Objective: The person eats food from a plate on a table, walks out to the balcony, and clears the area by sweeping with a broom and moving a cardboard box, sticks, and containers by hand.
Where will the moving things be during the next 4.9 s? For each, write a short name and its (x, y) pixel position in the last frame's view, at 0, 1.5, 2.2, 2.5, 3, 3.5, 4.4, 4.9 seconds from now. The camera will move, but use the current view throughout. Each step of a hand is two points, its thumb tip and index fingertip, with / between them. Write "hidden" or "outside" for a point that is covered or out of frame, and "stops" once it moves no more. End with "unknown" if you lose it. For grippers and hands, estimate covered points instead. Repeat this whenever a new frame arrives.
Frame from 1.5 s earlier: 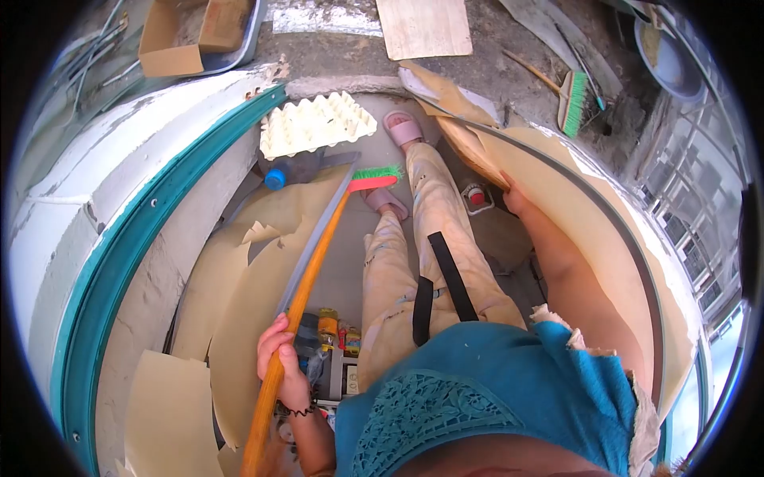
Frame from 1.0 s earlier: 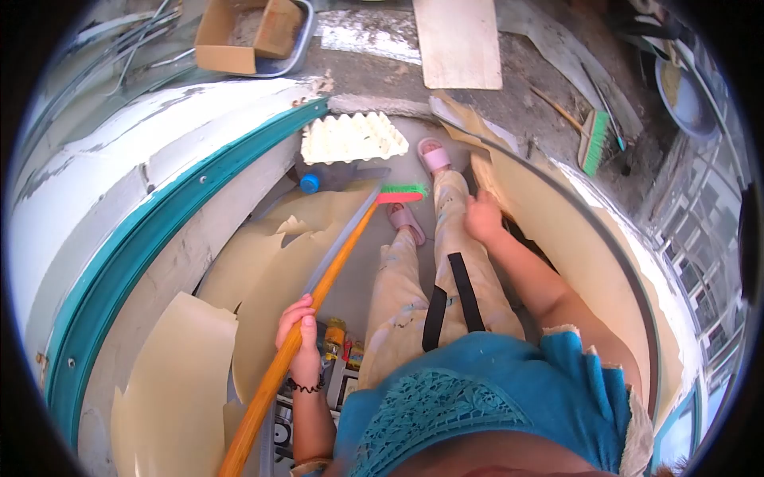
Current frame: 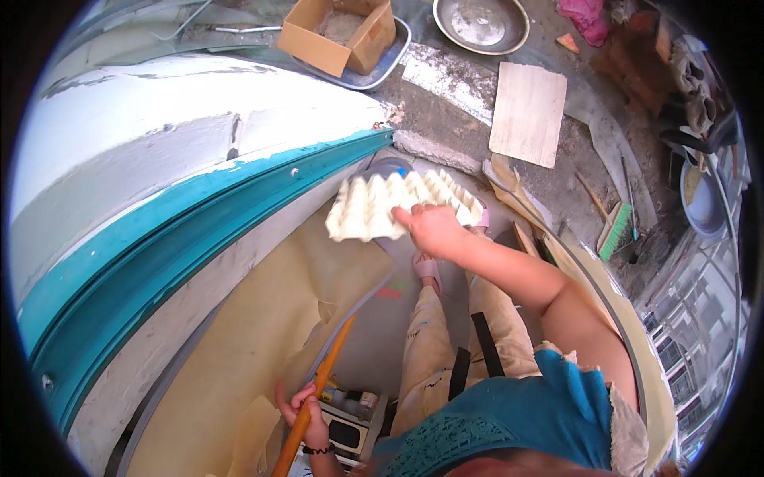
broom with orange handle and red-green head: (325, 372) (364, 355) (440, 208) (572, 203) (643, 242) (674, 190) (627, 107) (629, 100)
white egg tray: (400, 203) (367, 228) (367, 228) (367, 228) (367, 228) (367, 228) hidden hidden
large beige panel with grey edge: (257, 346) (253, 344) (241, 359) (234, 372) (227, 387) (227, 397) (290, 374) (290, 374)
left hand: (312, 399)/(287, 383) (366, 365)/(338, 337) (277, 365)/(282, 347) (278, 366)/(277, 351) (277, 374)/(284, 360) (319, 365)/(335, 354) (283, 222)/(331, 205) (322, 214)/(351, 210)
right hand: (417, 226)/(405, 216) (380, 300)/(354, 292) (448, 261)/(441, 257) (533, 252)/(521, 248) (664, 253)/(634, 241) (690, 183)/(675, 173) (641, 115)/(635, 119) (645, 112)/(645, 120)

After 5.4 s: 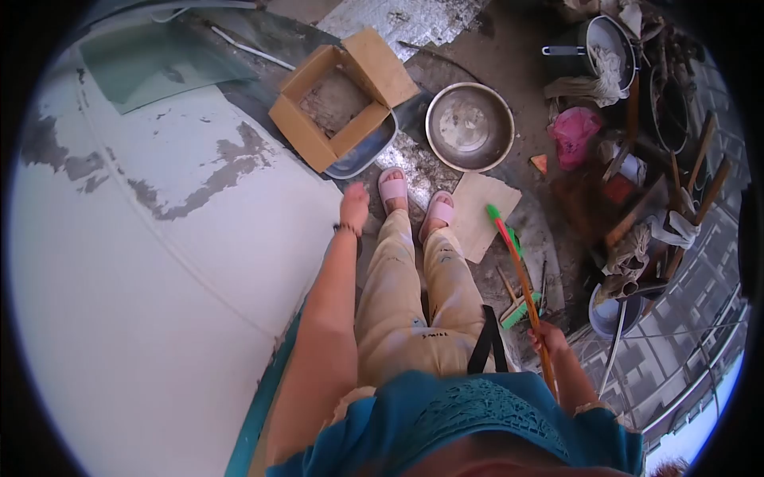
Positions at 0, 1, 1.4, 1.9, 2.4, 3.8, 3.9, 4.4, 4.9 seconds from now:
broom with orange handle and red-green head: (526, 292) (506, 273) (507, 277) (506, 274) (509, 276) (515, 285) (514, 284) (508, 277) (507, 274)
open cardboard box: (337, 105) (320, 96) (332, 105) (330, 106) (309, 102) (307, 89) (320, 93) (336, 108) (334, 107)
left hand: (357, 173)/(355, 169) (341, 120)/(338, 132) (359, 143)/(372, 154) (358, 136)/(361, 131) (335, 136)/(345, 127) (316, 133)/(326, 129) (329, 137)/(336, 134) (362, 150)/(370, 160) (358, 150)/(347, 139)
right hand: (532, 343)/(531, 341) (514, 336)/(512, 331) (513, 336)/(511, 331) (511, 333)/(509, 328) (518, 329)/(517, 325) (514, 334)/(511, 328) stops

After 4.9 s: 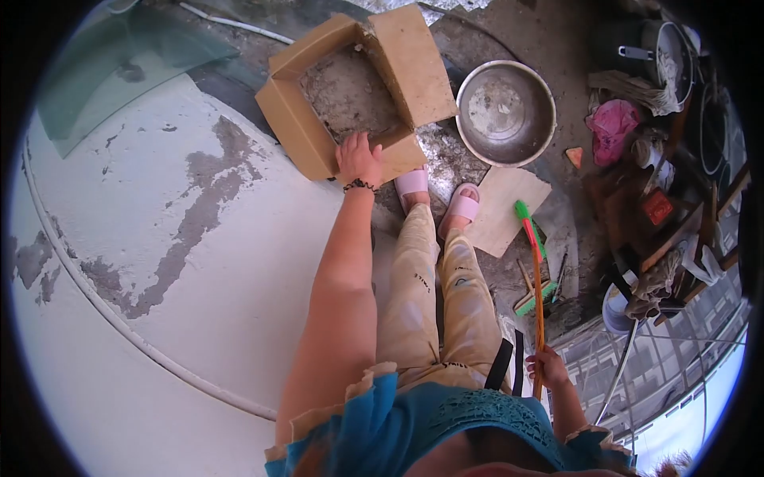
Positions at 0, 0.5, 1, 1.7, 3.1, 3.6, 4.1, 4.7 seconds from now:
broom with orange handle and red-green head: (538, 292) (536, 289) (538, 289) (538, 293) (589, 288) (487, 197) (507, 135) outside
left hand: (379, 148)/(365, 133) (378, 150)/(370, 151) (391, 149)/(379, 150) (369, 150)/(397, 166) (418, 287)/(410, 276) (417, 294)/(412, 278) (422, 292)/(414, 274) (419, 283)/(410, 267)
right hand: (538, 355)/(537, 349) (536, 351)/(535, 347) (537, 351)/(535, 348) (535, 351)/(534, 349) (553, 389)/(564, 363) (487, 279)/(495, 270) (517, 223)/(521, 207) (413, 34)/(426, 37)

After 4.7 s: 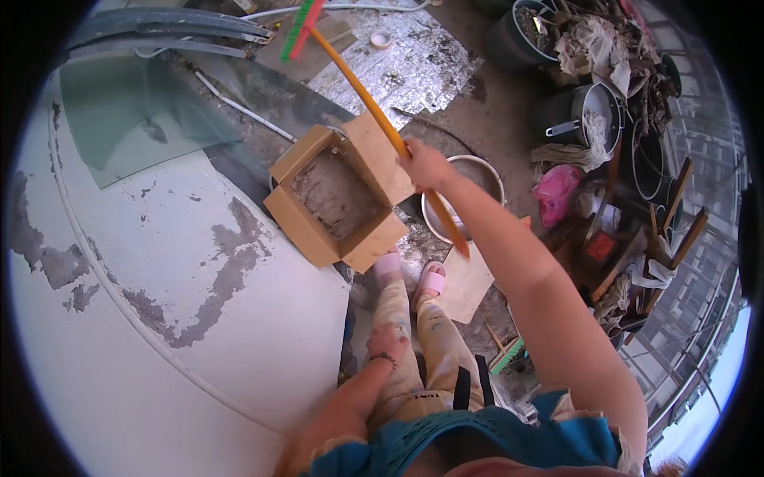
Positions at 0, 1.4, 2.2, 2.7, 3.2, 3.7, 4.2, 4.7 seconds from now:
broom with orange handle and red-green head: (372, 110) (403, 106) (461, 165) (494, 218) (456, 202) (409, 218) (410, 217) (421, 209)
round metal basin: (468, 197) (468, 197) (468, 197) (468, 197) (468, 197) (468, 197) (479, 212) (608, 214)
left hand: (402, 339)/(394, 328) (398, 339)/(391, 329) (404, 338)/(396, 329) (409, 341)/(400, 332) (419, 332)/(411, 328) (413, 330)/(409, 328) (415, 328)/(409, 327) (423, 326)/(414, 325)
right hand: (399, 159)/(406, 158) (455, 180)/(459, 181) (515, 257)/(520, 263) (532, 324)/(533, 331) (458, 306)/(455, 304) (459, 253)/(455, 257) (485, 251)/(481, 255) (594, 264)/(592, 262)

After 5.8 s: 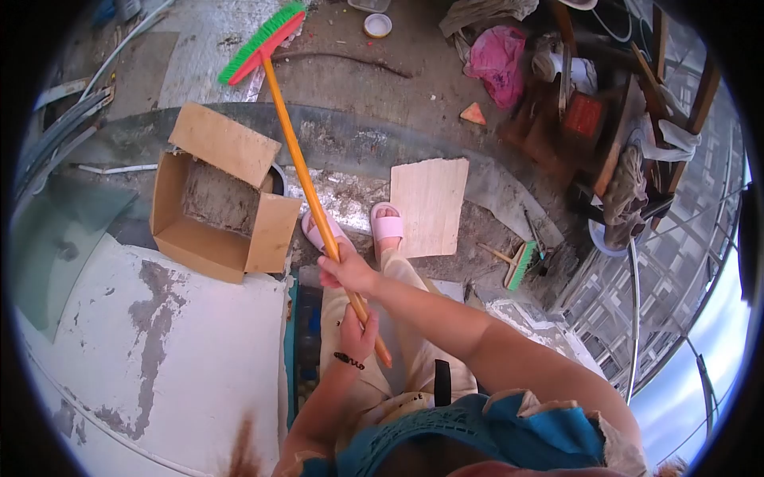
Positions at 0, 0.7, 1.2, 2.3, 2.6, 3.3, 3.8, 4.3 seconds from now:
broom with orange handle and red-green head: (298, 165) (463, 222) (309, 95) (301, 205) (288, 199) (295, 177) (305, 182) (304, 179)
long brown stick: (344, 57) (344, 57) (344, 57) (344, 57) (338, 110) (375, 168) (565, 122) (557, 57)
left hand: (376, 316)/(368, 310) (367, 336)/(351, 323) (363, 336)/(352, 325) (356, 339)/(352, 334) (346, 339)/(334, 331) (356, 337)/(345, 335) (368, 329)/(355, 326) (366, 330)/(352, 329)
right hand: (320, 255)/(322, 260) (511, 329)/(514, 336) (381, 176)/(393, 177) (336, 280)/(336, 281) (393, 136)/(396, 121) (413, 225)/(412, 226) (520, 216)/(517, 215) (550, 122)/(549, 120)

